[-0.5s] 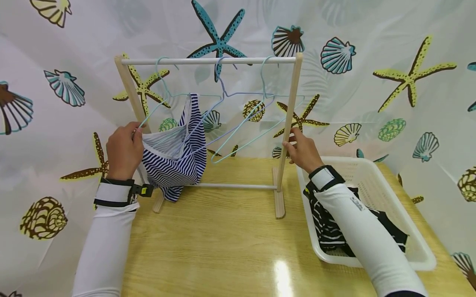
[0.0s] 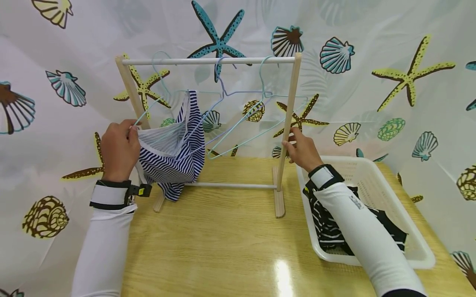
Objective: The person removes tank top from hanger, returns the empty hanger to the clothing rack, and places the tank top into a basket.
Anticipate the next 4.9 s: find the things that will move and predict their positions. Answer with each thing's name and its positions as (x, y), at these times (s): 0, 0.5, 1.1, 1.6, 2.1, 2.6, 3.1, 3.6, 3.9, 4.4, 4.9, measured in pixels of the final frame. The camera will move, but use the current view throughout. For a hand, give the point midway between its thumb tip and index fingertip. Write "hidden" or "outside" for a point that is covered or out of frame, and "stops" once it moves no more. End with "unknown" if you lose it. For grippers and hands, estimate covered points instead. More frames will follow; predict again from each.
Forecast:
mint green wire hanger: (170, 101) (164, 95) (151, 97) (137, 96) (110, 94) (89, 100) (95, 106) (118, 110) (151, 110) (183, 111) (194, 114)
blue and white striped tank top: (174, 157) (172, 152) (160, 152) (148, 153) (132, 161) (117, 177) (118, 182) (128, 189) (153, 190) (181, 187) (193, 190)
left hand: (143, 125) (138, 122) (118, 125) (97, 122) (60, 127) (29, 140) (34, 145) (52, 147) (85, 141) (123, 138) (136, 141)

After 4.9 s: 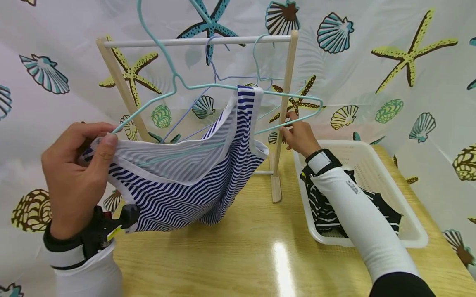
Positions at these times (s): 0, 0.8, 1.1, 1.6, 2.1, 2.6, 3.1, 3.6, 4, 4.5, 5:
mint green wire hanger: (183, 101) (206, 137) (210, 149) (214, 153) (224, 156) (222, 161) (222, 163) (224, 165) (221, 164) (219, 163) (217, 161)
blue and white striped tank top: (186, 181) (196, 202) (199, 208) (202, 212) (206, 211) (206, 208) (206, 205) (209, 207) (210, 206) (215, 204) (221, 202)
left hand: (121, 133) (147, 153) (154, 162) (161, 164) (171, 165) stops
right hand: (280, 125) (279, 123) (282, 122) (284, 125) (269, 153) (268, 166) (266, 168) (274, 172) (276, 172) (283, 171) (291, 170)

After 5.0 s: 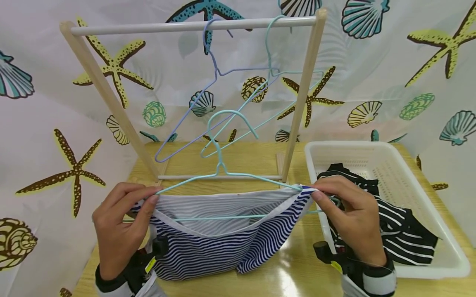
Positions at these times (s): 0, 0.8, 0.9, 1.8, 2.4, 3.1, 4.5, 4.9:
blue and white striped tank top: (226, 236) (231, 233) stops
left hand: (163, 189) (171, 191) stops
right hand: (311, 192) (322, 185) (321, 185) (329, 180) (318, 189) (314, 188) (309, 189) (313, 187)

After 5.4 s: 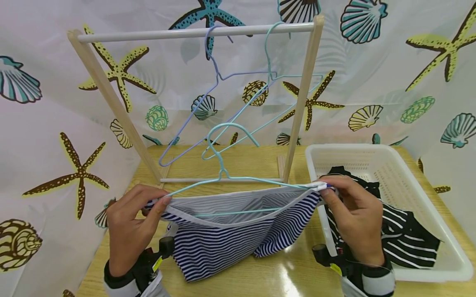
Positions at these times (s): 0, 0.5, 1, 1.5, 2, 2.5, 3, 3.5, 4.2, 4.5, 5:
right hand: (320, 185) (324, 184) (308, 189) (317, 187) (324, 185) (325, 183) (316, 189) (309, 193) (321, 184) stops

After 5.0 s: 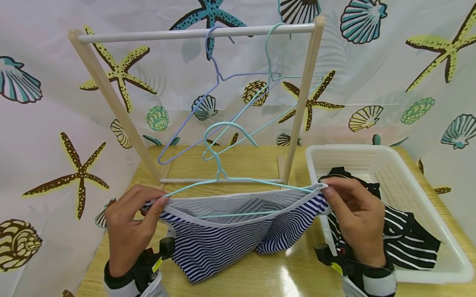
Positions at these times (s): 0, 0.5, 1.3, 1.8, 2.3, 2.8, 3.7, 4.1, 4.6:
right hand: (323, 184) (310, 190) (319, 186) (316, 190) (309, 188) (308, 194) (317, 190) (320, 189) (327, 186)

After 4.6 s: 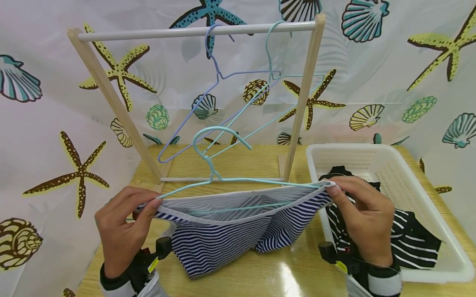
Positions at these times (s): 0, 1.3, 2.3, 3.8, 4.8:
mint green wire hanger: (216, 184) (192, 173) (211, 166) (210, 166) (220, 173)
blue and white striped tank top: (238, 229) (233, 224) (226, 229) (212, 232) (211, 234)
left hand: (165, 194) (150, 189) (165, 185) (166, 184) (171, 188)
right hand: (327, 186) (334, 182) (308, 191) (264, 216) (311, 186)

